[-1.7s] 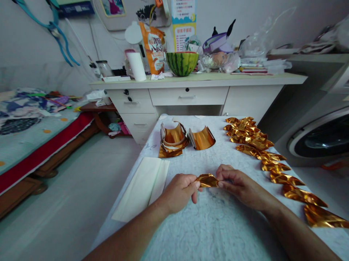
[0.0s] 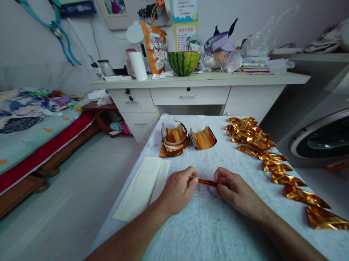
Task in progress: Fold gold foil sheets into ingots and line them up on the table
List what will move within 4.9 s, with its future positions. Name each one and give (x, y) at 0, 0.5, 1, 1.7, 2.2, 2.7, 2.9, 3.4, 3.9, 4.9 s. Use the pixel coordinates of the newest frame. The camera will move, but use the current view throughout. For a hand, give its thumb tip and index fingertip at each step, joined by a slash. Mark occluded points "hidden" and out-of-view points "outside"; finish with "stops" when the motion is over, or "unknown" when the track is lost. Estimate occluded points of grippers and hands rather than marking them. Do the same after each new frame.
left hand: (196, 178)/(200, 182) (196, 182)/(201, 183) (193, 180)/(200, 182) (193, 180)/(199, 180) (192, 179)/(199, 179) (195, 180)/(205, 177) (196, 181)/(205, 178) (198, 179)/(204, 181) (194, 181)/(201, 179) (195, 185)/(209, 184)
right hand: (218, 189)/(218, 187) (218, 185)/(217, 186) (215, 183)/(214, 183) (215, 185)/(214, 185) (214, 183)/(213, 184) (213, 181)/(211, 184) (213, 181)/(209, 185) (213, 180)/(212, 187) (212, 179)/(211, 186) (215, 180)/(214, 179)

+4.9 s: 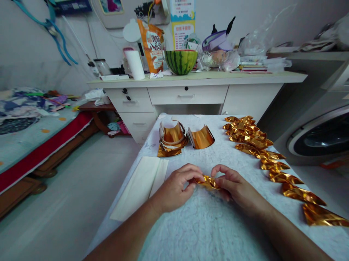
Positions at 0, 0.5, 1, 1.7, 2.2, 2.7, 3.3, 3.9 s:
left hand: (192, 185)/(206, 184) (202, 186)/(201, 185) (202, 185)/(199, 184) (201, 189)/(204, 174) (200, 185)/(203, 176) (200, 180)/(201, 175) (202, 181)/(201, 174) (201, 180)/(199, 171)
right hand: (213, 180)/(212, 179) (219, 189)/(217, 188) (218, 191)/(217, 192) (218, 188)/(217, 189) (218, 188)/(218, 190) (213, 190)/(212, 176) (213, 186)/(211, 180) (212, 183)/(210, 177)

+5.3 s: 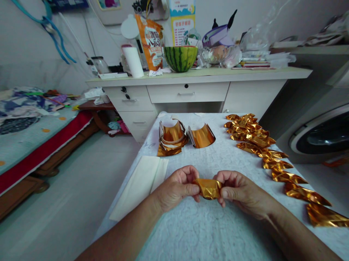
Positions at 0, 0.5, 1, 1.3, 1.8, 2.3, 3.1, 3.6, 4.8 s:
folded gold foil ingot: (209, 188) (208, 190) (208, 190) (209, 188) (210, 187) (210, 191) (209, 187) (207, 175) (205, 177)
left hand: (201, 191)/(198, 180) (205, 198)/(208, 181) (205, 197)/(204, 184) (202, 191)/(200, 184) (201, 186)/(196, 185) (203, 193)/(199, 190) (204, 190)/(197, 182) (196, 181)/(199, 186) (195, 175)/(200, 175)
right hand: (220, 192)/(217, 191) (220, 193)/(218, 192) (221, 195)/(219, 193) (223, 191)/(219, 190) (221, 190)/(219, 188) (222, 189)/(219, 187) (219, 186)/(219, 184) (216, 171)/(215, 169) (213, 177)/(211, 180)

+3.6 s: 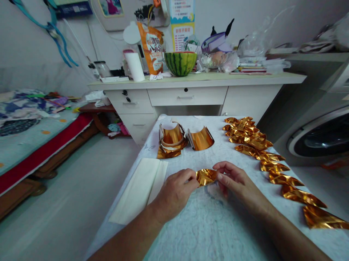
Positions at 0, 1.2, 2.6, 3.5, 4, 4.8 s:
folded gold foil ingot: (206, 177) (204, 179) (204, 179) (220, 167) (275, 154) (277, 155)
left hand: (195, 183)/(198, 188) (194, 177)/(199, 177) (195, 181)/(201, 175) (195, 183)/(198, 168) (194, 185)/(200, 172) (194, 186)/(200, 172)
right hand: (215, 173)/(213, 171) (211, 179)/(210, 182) (212, 177)/(212, 179) (230, 163)/(229, 164) (284, 153)/(281, 155) (257, 151)/(255, 148)

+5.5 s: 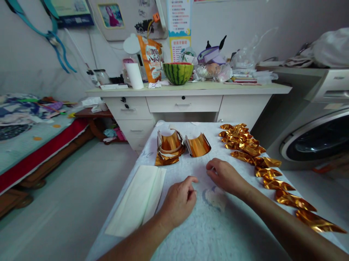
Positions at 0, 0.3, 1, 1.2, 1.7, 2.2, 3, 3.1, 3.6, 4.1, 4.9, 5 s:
gold foil sheet with white back: (198, 145) (198, 144) (199, 144) (199, 144) (199, 144) (206, 158) (206, 188) (206, 189) (206, 183) (212, 190) (208, 200) (208, 199)
left hand: (192, 193)/(201, 183) (192, 192)/(200, 187) (192, 193)/(199, 192) (192, 193)/(199, 192) (192, 193)/(199, 192) (193, 190)/(195, 179) (190, 190)/(194, 181) (190, 191)/(194, 180) (192, 193)/(194, 178) (181, 183)/(188, 180) (196, 191)/(203, 198) (199, 192)/(202, 199)
right hand: (209, 171)/(207, 172) (194, 158)/(193, 155) (198, 154)/(195, 153) (199, 153)/(195, 155) (200, 152)/(200, 155) (216, 167)/(216, 167) (215, 181)/(211, 173) (216, 182)/(212, 180) (220, 174)/(219, 176) (231, 181)/(226, 181) (221, 196)/(227, 210) (219, 194)/(226, 208)

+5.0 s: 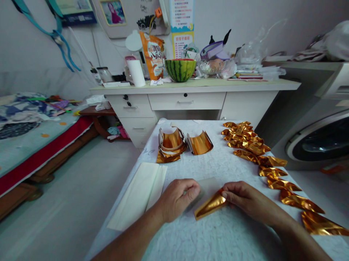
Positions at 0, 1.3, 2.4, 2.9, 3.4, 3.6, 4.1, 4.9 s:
left hand: (199, 190)/(203, 197) (191, 190)/(197, 189) (192, 189)/(198, 189) (192, 187)/(197, 188) (192, 187)/(198, 187) (193, 187)/(198, 186) (192, 185)/(198, 187) (194, 189)/(199, 193)
right hand: (221, 192)/(227, 206) (218, 193)/(212, 195) (219, 193)/(211, 189) (220, 192)/(212, 186) (220, 192)/(212, 187) (220, 191)/(212, 186) (219, 191)/(212, 185) (219, 192)/(211, 189)

